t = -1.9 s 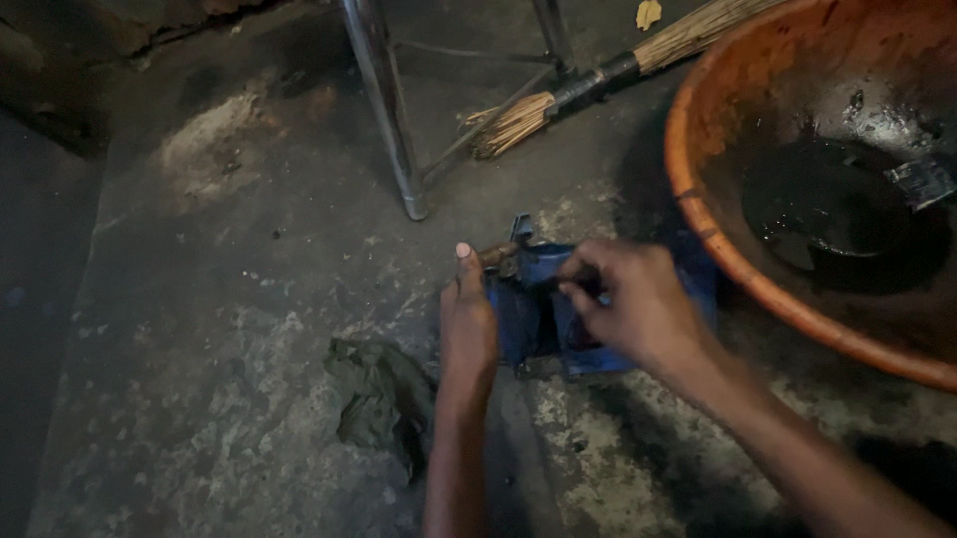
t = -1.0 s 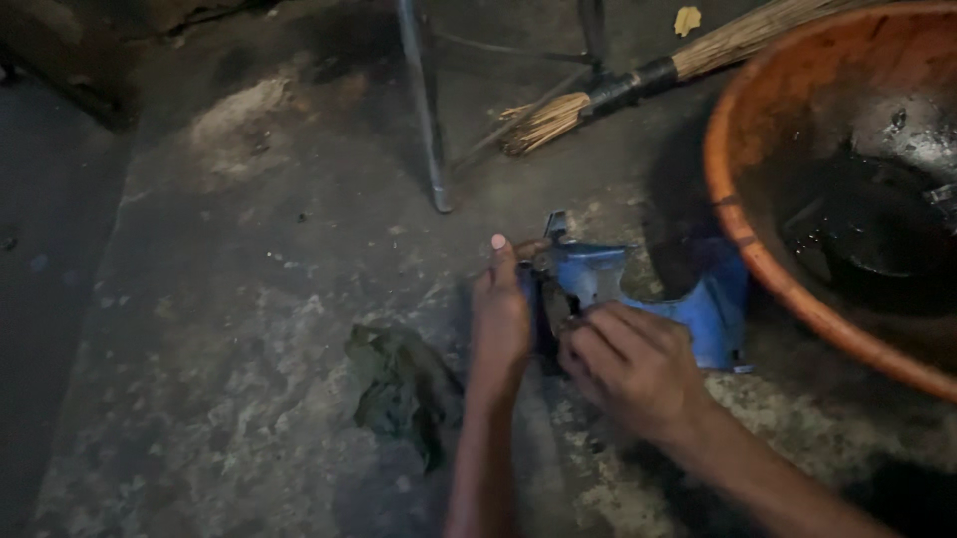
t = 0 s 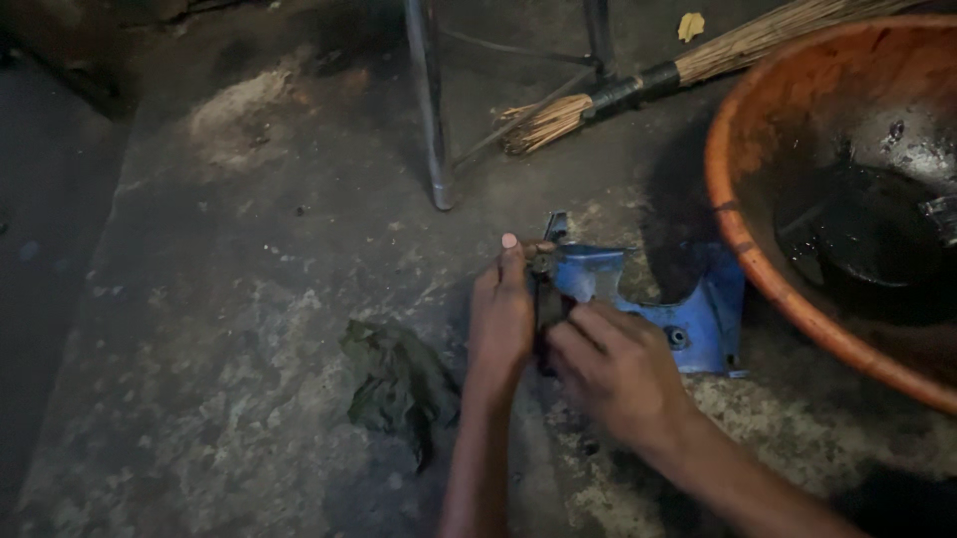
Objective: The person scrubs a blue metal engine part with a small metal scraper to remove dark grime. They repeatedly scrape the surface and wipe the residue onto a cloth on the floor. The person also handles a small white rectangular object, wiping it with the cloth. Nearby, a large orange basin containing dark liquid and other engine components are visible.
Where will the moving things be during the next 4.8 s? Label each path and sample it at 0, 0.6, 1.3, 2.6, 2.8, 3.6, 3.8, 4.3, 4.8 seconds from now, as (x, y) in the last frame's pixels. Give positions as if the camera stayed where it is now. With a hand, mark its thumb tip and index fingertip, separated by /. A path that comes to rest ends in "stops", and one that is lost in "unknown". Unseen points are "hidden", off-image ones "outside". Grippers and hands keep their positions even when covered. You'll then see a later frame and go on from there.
blue metal engine part: (624, 303) (590, 276) (601, 305) (601, 288) (600, 285) (601, 283) (601, 283) (591, 280) (596, 314)
small metal scraper blade: (550, 305) (570, 297) (585, 299) (567, 316) (566, 313) (566, 314) (568, 314) (562, 315) (585, 291)
left hand: (507, 233)/(550, 250) (498, 241)/(542, 254) (486, 233)/(545, 246) (492, 232)/(549, 252) stops
right hand: (557, 355)/(561, 341) (570, 319)/(576, 297) (606, 302)/(605, 290) (573, 334)/(586, 332) (576, 335)/(589, 332) (599, 339)/(582, 329) (606, 346)/(585, 327) (578, 330)/(580, 320) (615, 316)/(610, 301)

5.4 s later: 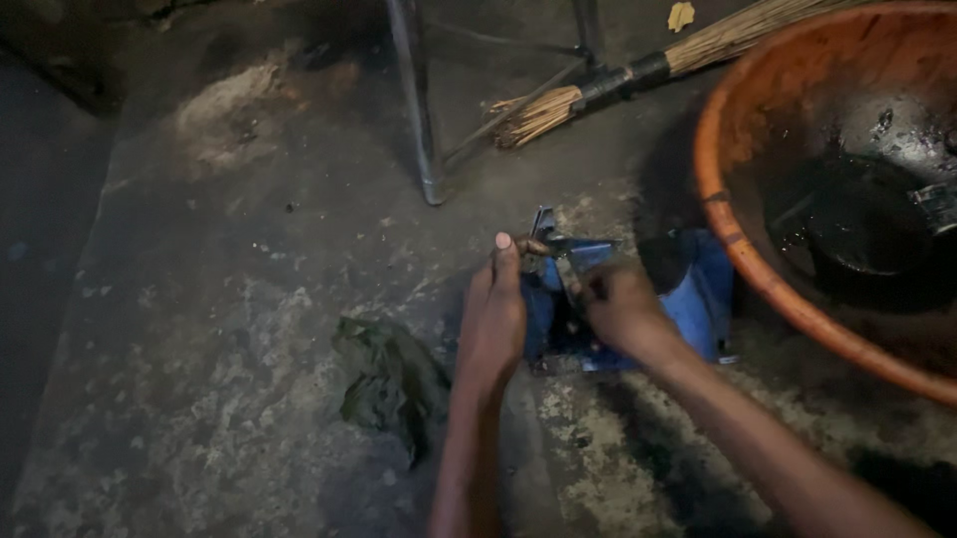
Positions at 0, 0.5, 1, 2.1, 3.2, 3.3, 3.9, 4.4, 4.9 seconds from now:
blue metal engine part: (591, 266) (597, 274) (594, 272) (594, 296) (588, 276) (587, 277) (575, 274) (588, 264) (585, 255)
small metal scraper blade: (568, 278) (569, 289) (557, 292) (604, 273) (553, 308) (548, 311) (561, 307) (554, 305) (545, 295)
left hand: (501, 230)/(539, 251) (489, 234)/(496, 215) (486, 236)/(496, 223) (494, 230)/(527, 227) (467, 232)/(518, 217) (468, 232)/(514, 219) (469, 234)/(512, 232) (483, 235)/(536, 228) (490, 236)/(544, 231)
right hand: (579, 287)/(576, 290) (571, 286)/(562, 313) (570, 294)/(558, 311) (628, 292)/(623, 282) (563, 309)/(569, 309) (578, 328)/(569, 317) (580, 304)/(570, 306) (580, 294)/(559, 294) (560, 285)/(548, 290)

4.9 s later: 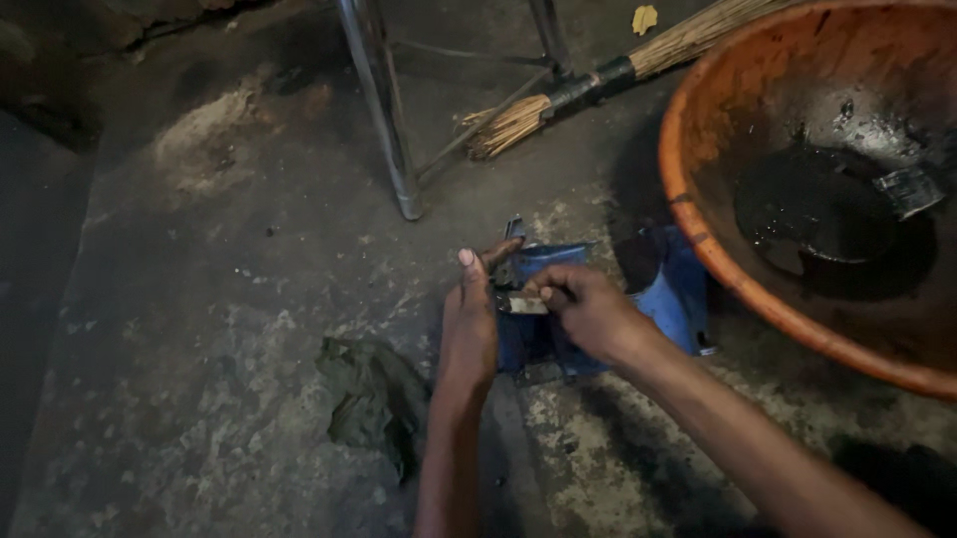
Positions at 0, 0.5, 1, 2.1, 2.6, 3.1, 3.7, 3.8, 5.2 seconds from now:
blue metal engine part: (556, 263) (556, 268) (542, 277) (543, 288) (539, 286) (546, 273) (567, 268) (573, 269) (581, 263)
small metal scraper blade: (525, 303) (531, 313) (534, 320) (537, 338) (534, 328) (527, 319) (516, 317) (520, 319) (509, 309)
left hand: (461, 251)/(517, 242) (452, 252)/(509, 245) (453, 249)/(506, 240) (451, 248)/(503, 239) (448, 250)/(505, 242) (445, 246)/(499, 243) (441, 245)/(500, 243) (443, 246)/(501, 244) (446, 251)/(498, 255)
right hand: (539, 293)/(527, 299) (566, 316)/(538, 303) (575, 332)/(540, 305) (575, 340)/(548, 327) (557, 321)/(542, 317) (554, 325)/(535, 309) (537, 305)/(526, 307) (542, 304)/(529, 304) (526, 310)/(515, 312)

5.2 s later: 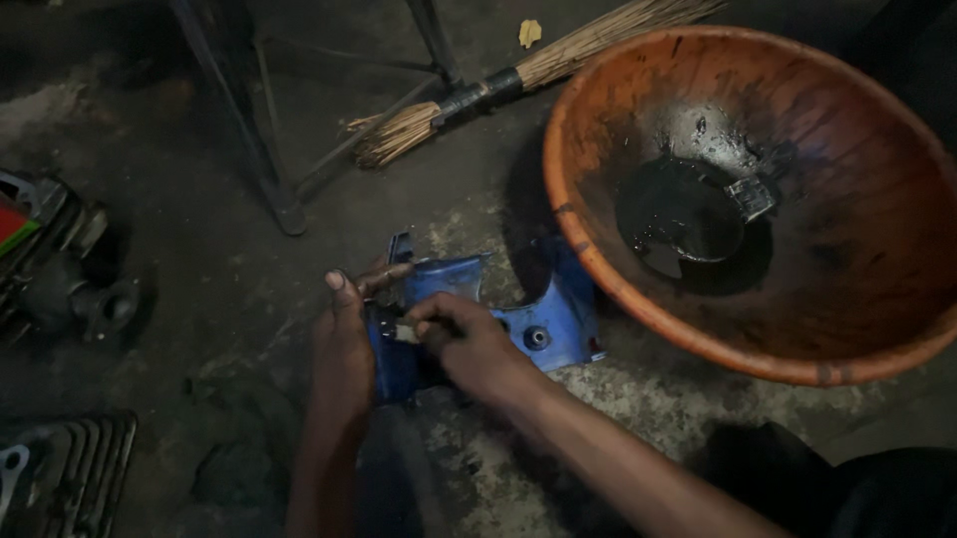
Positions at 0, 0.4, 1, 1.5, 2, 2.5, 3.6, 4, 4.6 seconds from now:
blue metal engine part: (462, 288) (480, 280) (458, 266) (416, 330) stops
small metal scraper blade: (405, 330) (402, 320) (403, 331) (451, 269) (460, 236) (492, 238) hidden hidden (430, 298)
dark green cloth rag: (242, 445) (242, 445) (242, 445) (247, 410) (229, 286) (335, 267) (438, 321) (421, 327) (361, 336)
left hand: (327, 273)/(391, 273) (318, 275)/(403, 270) (309, 279)/(394, 265) (320, 347)/(287, 349) (233, 291)/(189, 283) (222, 257)/(282, 233) (420, 301)/(436, 288) (384, 301)/(414, 306) (300, 291)/(336, 303)
right hand: (424, 330)/(413, 333) (414, 315)/(413, 305) (421, 324)/(412, 304) (473, 268)/(467, 271) (478, 240)/(465, 247) (513, 253)/(510, 251) (464, 351)/(456, 323) (459, 383)/(441, 332) (452, 335)/(458, 350)

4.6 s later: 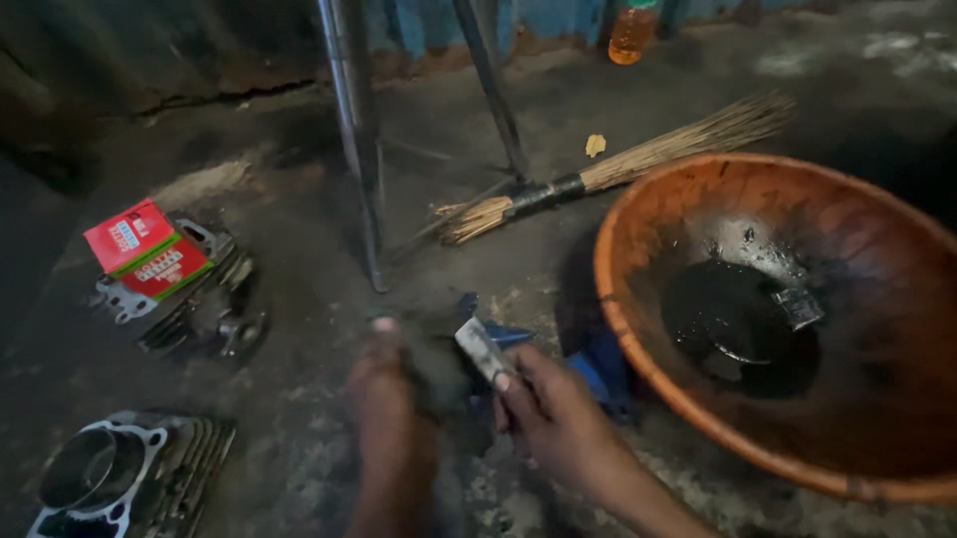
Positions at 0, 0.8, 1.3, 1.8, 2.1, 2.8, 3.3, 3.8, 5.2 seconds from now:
blue metal engine part: (576, 366) (576, 366) (576, 366) (576, 366) (576, 366) (497, 359) (512, 369) (503, 369) (471, 341)
small metal scraper blade: (484, 351) (485, 342) (532, 307) (514, 333) (510, 341) (527, 388) (498, 334) (502, 362) (505, 376)
dark green cloth rag: (426, 374) (236, 379) (316, 375) (302, 413) (292, 440) stops
left hand: (382, 331)/(406, 346) (242, 339)/(232, 344) (327, 369)/(290, 343) (320, 392)/(249, 376) (418, 329)/(402, 316) (436, 320)/(428, 304) (425, 327)/(431, 318) (416, 328)/(425, 332) (383, 359)/(404, 347)
right hand: (499, 385)/(502, 399) (502, 366)/(506, 361) (548, 334)/(550, 335) (536, 351)/(542, 354) (528, 355)/(532, 339) (524, 373)/(525, 370) (536, 344)/(528, 333) (521, 366)/(529, 354) (510, 367)/(526, 349)

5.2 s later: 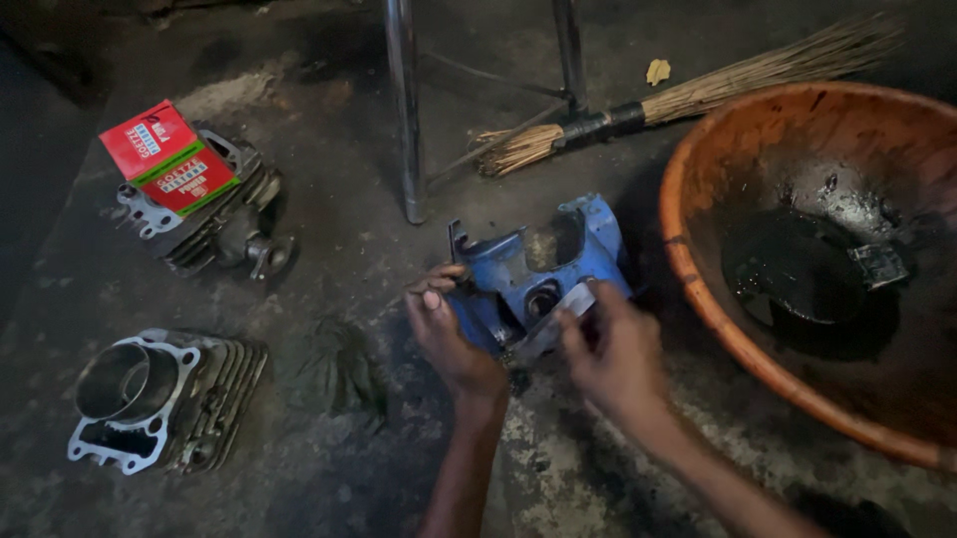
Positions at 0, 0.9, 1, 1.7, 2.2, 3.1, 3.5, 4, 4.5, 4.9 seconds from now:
blue metal engine part: (526, 282) (532, 281) (531, 282) (539, 280) (540, 282) (541, 278) (542, 286) (548, 289) (549, 281) (559, 278)
small metal scraper blade: (555, 323) (562, 321) (563, 322) (551, 326) (555, 323) (564, 312) (560, 323) (551, 337) (574, 297) (541, 295)
right hand: (563, 314)/(580, 296) (562, 317)/(579, 300) (561, 327)/(579, 304) (548, 325)/(566, 303) (550, 328)/(567, 307) (574, 312)/(577, 307) (554, 332)/(571, 315) (557, 327)/(572, 293) (578, 300)/(589, 280) (542, 333)/(547, 290)

